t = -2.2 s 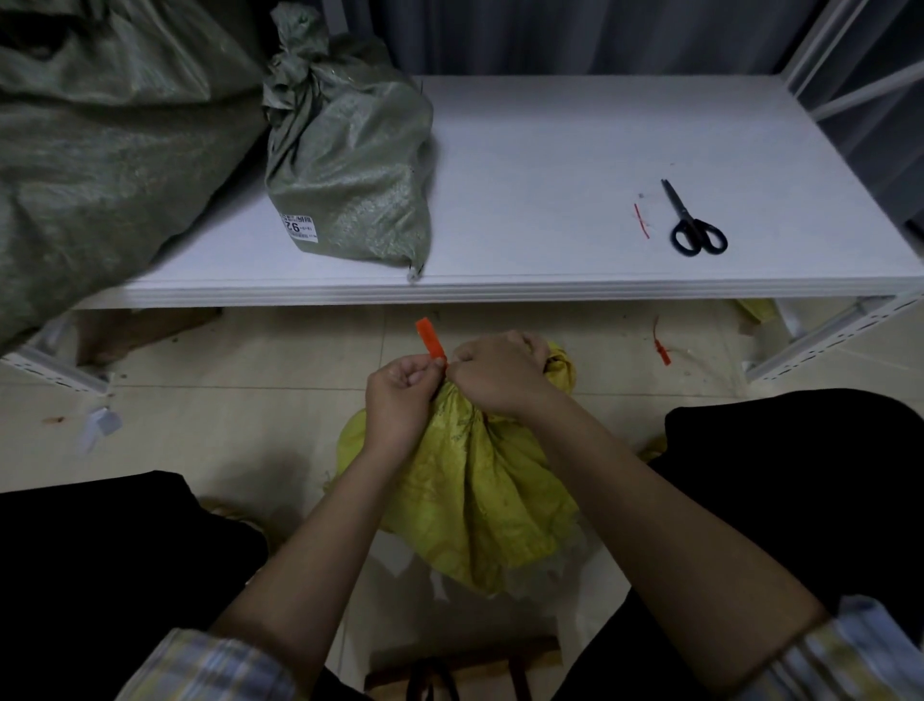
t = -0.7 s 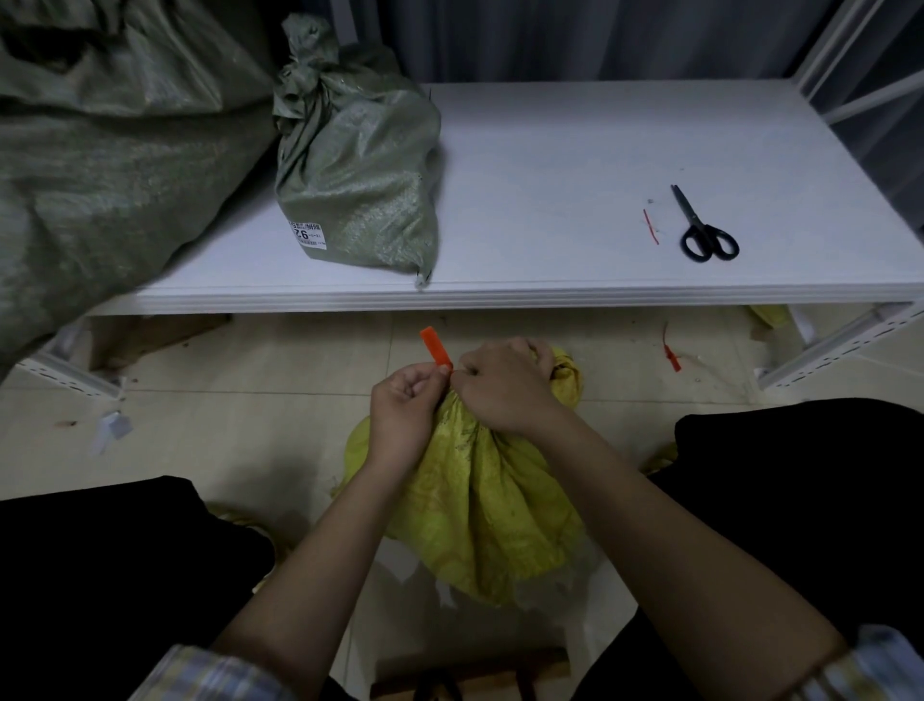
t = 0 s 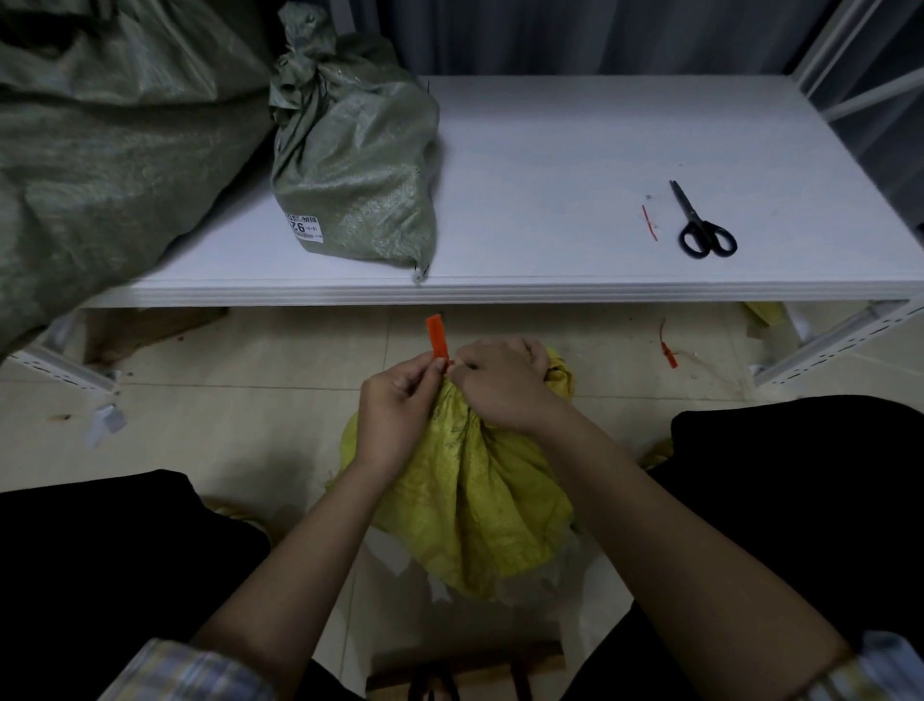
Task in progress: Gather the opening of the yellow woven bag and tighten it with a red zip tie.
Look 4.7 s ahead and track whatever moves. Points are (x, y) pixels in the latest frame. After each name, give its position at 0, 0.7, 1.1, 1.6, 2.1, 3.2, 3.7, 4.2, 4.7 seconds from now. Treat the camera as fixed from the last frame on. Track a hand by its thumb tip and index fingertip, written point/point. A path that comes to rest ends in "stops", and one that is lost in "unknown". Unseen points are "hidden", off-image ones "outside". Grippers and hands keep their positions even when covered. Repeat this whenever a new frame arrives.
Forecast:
yellow woven bag: (462, 484) (459, 491) (460, 483) (469, 492) (460, 503) (457, 517) stops
red zip tie: (437, 340) (450, 350) (448, 364) (450, 388) (445, 390) (451, 405) (470, 415) (470, 425) (471, 435)
left hand: (437, 362)/(443, 342) (446, 370)/(456, 352) (446, 354)/(456, 359) (435, 368)/(447, 381) (439, 379)/(453, 383) (438, 391)/(439, 407) (443, 397)/(445, 412) (457, 409)/(455, 407) (466, 419)/(449, 434)
right hand: (457, 359)/(470, 386) (453, 353)/(457, 379) (443, 379)/(460, 387) (505, 388)/(471, 367) (437, 411)/(447, 397) (447, 401)/(462, 448) (480, 420)/(490, 465) (468, 429)/(459, 427) (469, 430)/(471, 448)

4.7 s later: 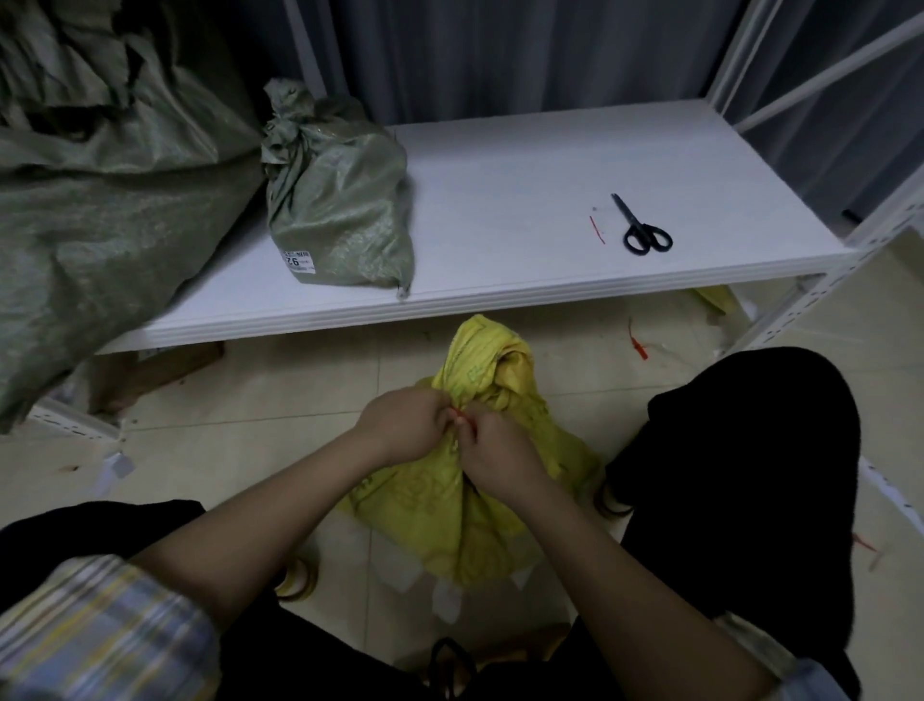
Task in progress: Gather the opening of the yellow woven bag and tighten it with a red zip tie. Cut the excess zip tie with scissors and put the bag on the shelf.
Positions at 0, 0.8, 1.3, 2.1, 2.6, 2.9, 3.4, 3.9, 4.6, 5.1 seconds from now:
yellow woven bag: (459, 489) (461, 473) (456, 472) (458, 467) (458, 474) (458, 473) (456, 440) (486, 405) (494, 410) (463, 448)
red zip tie: (459, 416) (465, 396) (436, 395) (448, 401) (444, 402) (442, 401) (464, 369) (500, 336) (495, 343) (445, 369)
black-handled scissors: (640, 228) (640, 228) (640, 228) (640, 228) (640, 228) (640, 228) (640, 228) (638, 219) (613, 203) (476, 352)
left hand: (453, 403)/(441, 419) (453, 396)/(447, 424) (449, 407)/(440, 432) (428, 409)/(427, 422) (439, 402)/(439, 418) (437, 401)/(440, 425) (446, 361)/(445, 383) (493, 324)/(476, 341) (478, 337)/(473, 347) (434, 379)/(431, 393)
right hand: (457, 411)/(460, 428) (476, 394)/(481, 388) (449, 398)/(447, 398) (448, 404)/(453, 409) (449, 394)/(455, 400) (447, 395)/(459, 401) (483, 363)/(485, 367) (626, 242)/(625, 250) (612, 215)/(617, 223) (457, 385)/(461, 387)

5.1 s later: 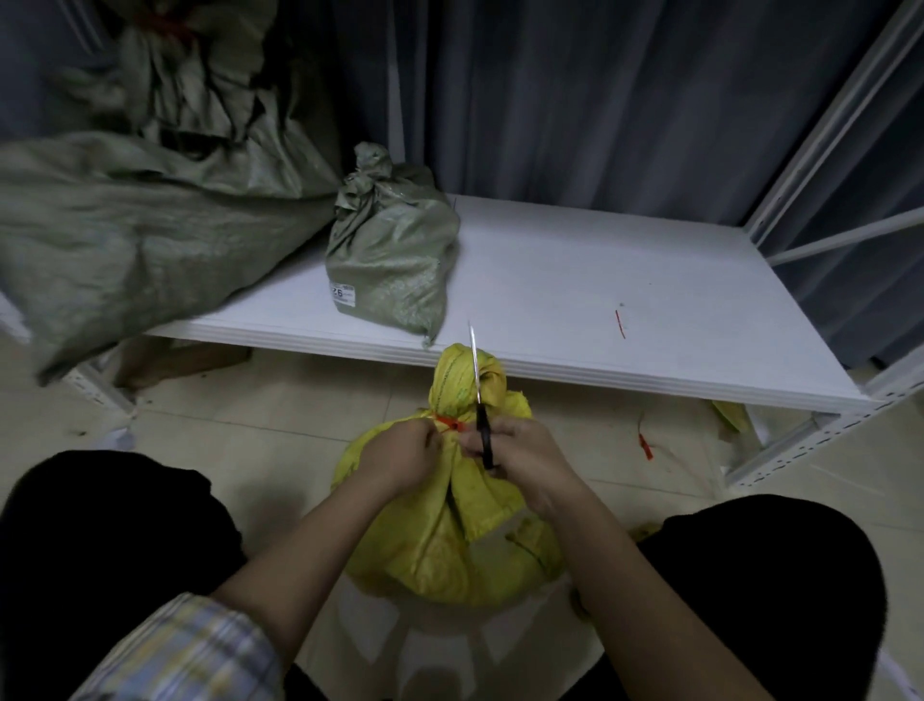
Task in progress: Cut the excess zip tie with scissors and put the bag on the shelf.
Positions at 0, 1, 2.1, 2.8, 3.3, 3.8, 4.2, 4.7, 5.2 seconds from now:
yellow woven bag: (448, 503) (446, 506) (444, 516) (449, 516) (452, 511) (469, 512) stops
red zip tie: (449, 422) (415, 433) (426, 449) (434, 452) (420, 432) (436, 422) stops
black-handled scissors: (481, 412) (464, 461) (442, 445) (443, 448) (449, 448) (494, 396) (640, 357) (679, 332) (678, 325)
thin red zip tie tail: hidden hidden hidden hidden hidden hidden (564, 355) (600, 314) (631, 315)
left hand: (437, 429)/(431, 442) (390, 435)/(382, 440) (397, 445)/(397, 456) (389, 437)/(387, 451) (390, 435)/(386, 450) (419, 398)/(422, 405) (548, 363)/(552, 365) (606, 331)/(595, 329) (633, 318)/(628, 322)
right hand: (457, 439)/(460, 442) (503, 504)/(515, 475) (488, 474)/(485, 452) (487, 459)/(475, 448) (496, 451)/(479, 452) (486, 428)/(519, 435) (635, 371)/(655, 381) (691, 344)/(693, 353) (667, 342)/(663, 345)

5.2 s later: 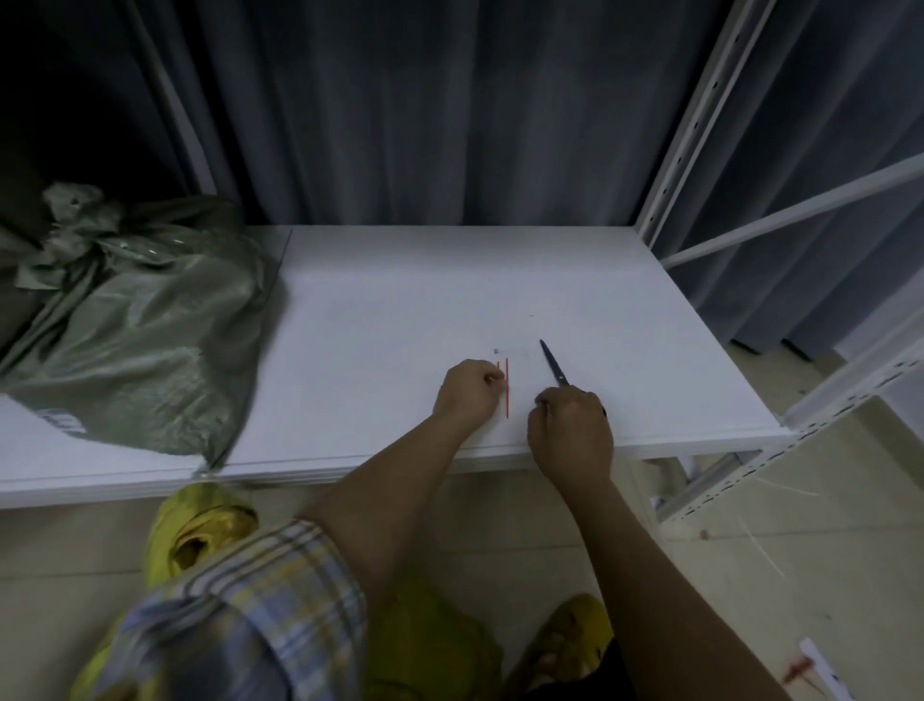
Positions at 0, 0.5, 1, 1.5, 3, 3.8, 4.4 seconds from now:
yellow woven bag: (404, 636) (404, 636) (314, 641) (328, 627) (283, 564) (311, 366) (363, 328)
red zip tie: (155, 663) (155, 663) (155, 669) (62, 660) hidden hidden outside
black-handled scissors: (560, 379) (571, 395) stops
left hand: (502, 379)/(500, 382) (236, 495)/(247, 463) outside/(114, 661) (90, 692)/(111, 661) outside unknown
right hand: (546, 408)/(543, 411) (252, 649)/(331, 488) (215, 685)/(236, 671) outside/(235, 558) unknown

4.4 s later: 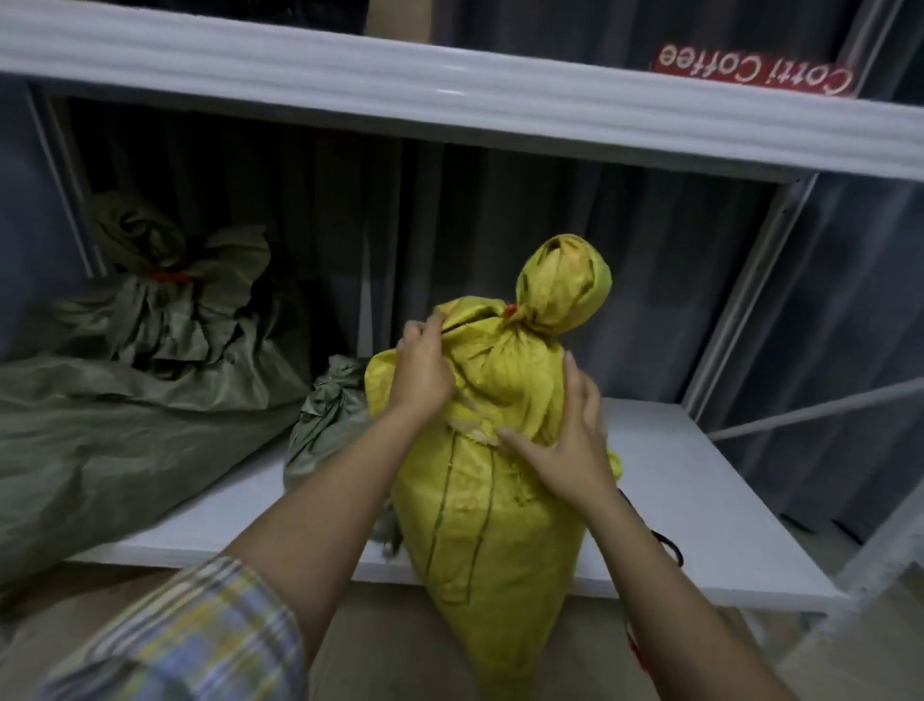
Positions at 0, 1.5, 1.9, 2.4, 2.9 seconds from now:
yellow woven bag: (491, 463) (499, 411) (500, 392) (465, 399) (468, 398)
red zip tie: (510, 311) (518, 307) (543, 276) hidden hidden
small green woven sack: (329, 426) (365, 415) (355, 422) (343, 435) (343, 434)
left hand: (430, 354)/(440, 308) (413, 449)/(413, 413) (368, 461)/(372, 431) (359, 471)/(361, 439) (361, 472)/(363, 442)
right hand: (496, 426)/(572, 351) (458, 433)/(483, 410) (514, 380)/(508, 354) (449, 467)/(453, 388) (466, 453)/(464, 382)

